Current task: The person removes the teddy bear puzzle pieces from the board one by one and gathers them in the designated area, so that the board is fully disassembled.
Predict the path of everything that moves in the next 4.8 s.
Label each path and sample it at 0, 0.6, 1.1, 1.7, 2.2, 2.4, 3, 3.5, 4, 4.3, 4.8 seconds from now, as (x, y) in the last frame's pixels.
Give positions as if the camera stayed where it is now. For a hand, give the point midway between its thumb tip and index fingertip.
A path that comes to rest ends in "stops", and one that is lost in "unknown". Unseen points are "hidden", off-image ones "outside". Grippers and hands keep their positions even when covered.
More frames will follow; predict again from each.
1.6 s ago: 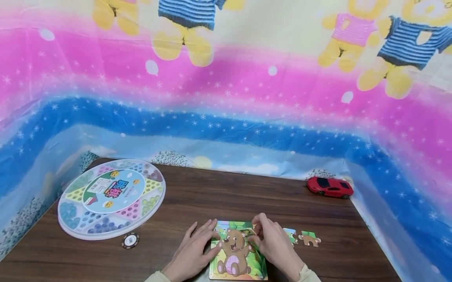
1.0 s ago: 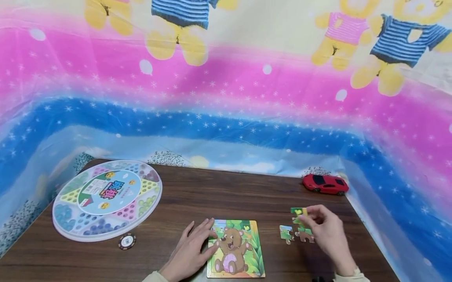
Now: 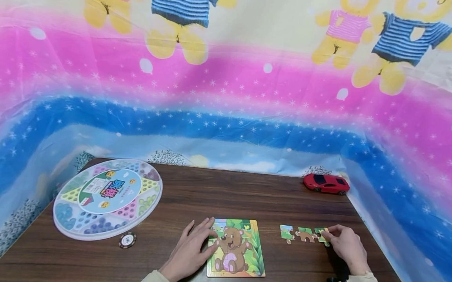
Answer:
edge puzzle piece with bear's arm: (218, 246) (218, 246) (218, 246) (218, 246) (218, 246) (218, 246) (218, 246) (218, 244) (219, 244) (220, 243) (270, 235)
right hand: (315, 228) (314, 228) (311, 223) (256, 226) (221, 243) (219, 241) (218, 239) (218, 239) (217, 238) (217, 238) (264, 225)

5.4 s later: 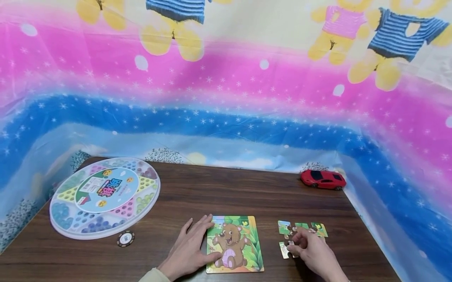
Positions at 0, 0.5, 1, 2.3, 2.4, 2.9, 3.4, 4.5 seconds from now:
right hand: (282, 240) (282, 239) (281, 238) (281, 239) (281, 239) (280, 236) (261, 229) (230, 231)

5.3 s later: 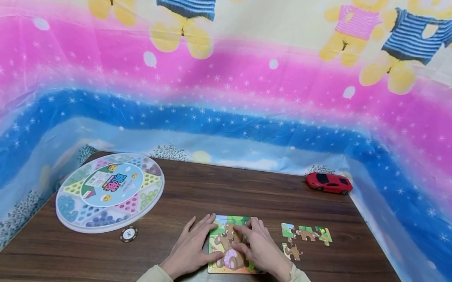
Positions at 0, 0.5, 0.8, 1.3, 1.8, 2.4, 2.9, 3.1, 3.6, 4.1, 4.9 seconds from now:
brown puzzle piece with bear's mouth and chest: (231, 243) (232, 242) (232, 241) (233, 240) (235, 239) (235, 239) (237, 237) (241, 236) (269, 234) (297, 233) (314, 257)
right hand: (228, 231) (228, 232) (228, 232) (228, 231) (229, 229) (228, 233) (231, 228) (235, 227) (260, 222) (288, 220) (302, 245)

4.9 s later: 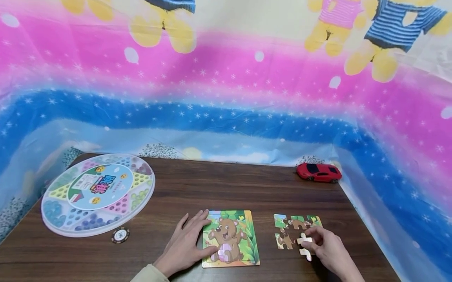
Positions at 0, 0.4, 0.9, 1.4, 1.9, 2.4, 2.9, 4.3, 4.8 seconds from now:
right hand: (294, 235) (294, 236) (294, 238) (284, 228) (249, 226) (235, 227) (236, 228) (240, 230) (241, 232)

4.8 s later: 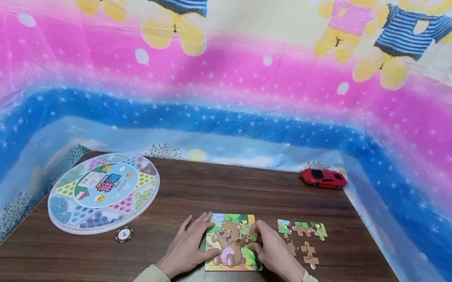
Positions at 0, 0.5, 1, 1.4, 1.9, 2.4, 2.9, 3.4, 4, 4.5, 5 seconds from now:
edge puzzle piece with bear's paw and leaves: (248, 239) (248, 242) (249, 242) (250, 236) (268, 222) (317, 236) (329, 250) (324, 251) stops
right hand: (244, 235) (244, 239) (246, 239) (245, 233) (260, 218) (306, 227) (320, 241) (315, 241) (297, 227) (261, 229) (245, 233)

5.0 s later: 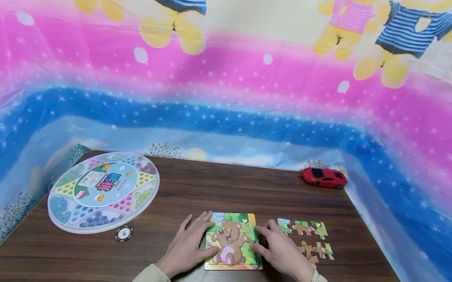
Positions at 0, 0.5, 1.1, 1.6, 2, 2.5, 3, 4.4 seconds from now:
right hand: (245, 232) (246, 237) (246, 236) (246, 235) (246, 234) (246, 233) (247, 232) (238, 244)

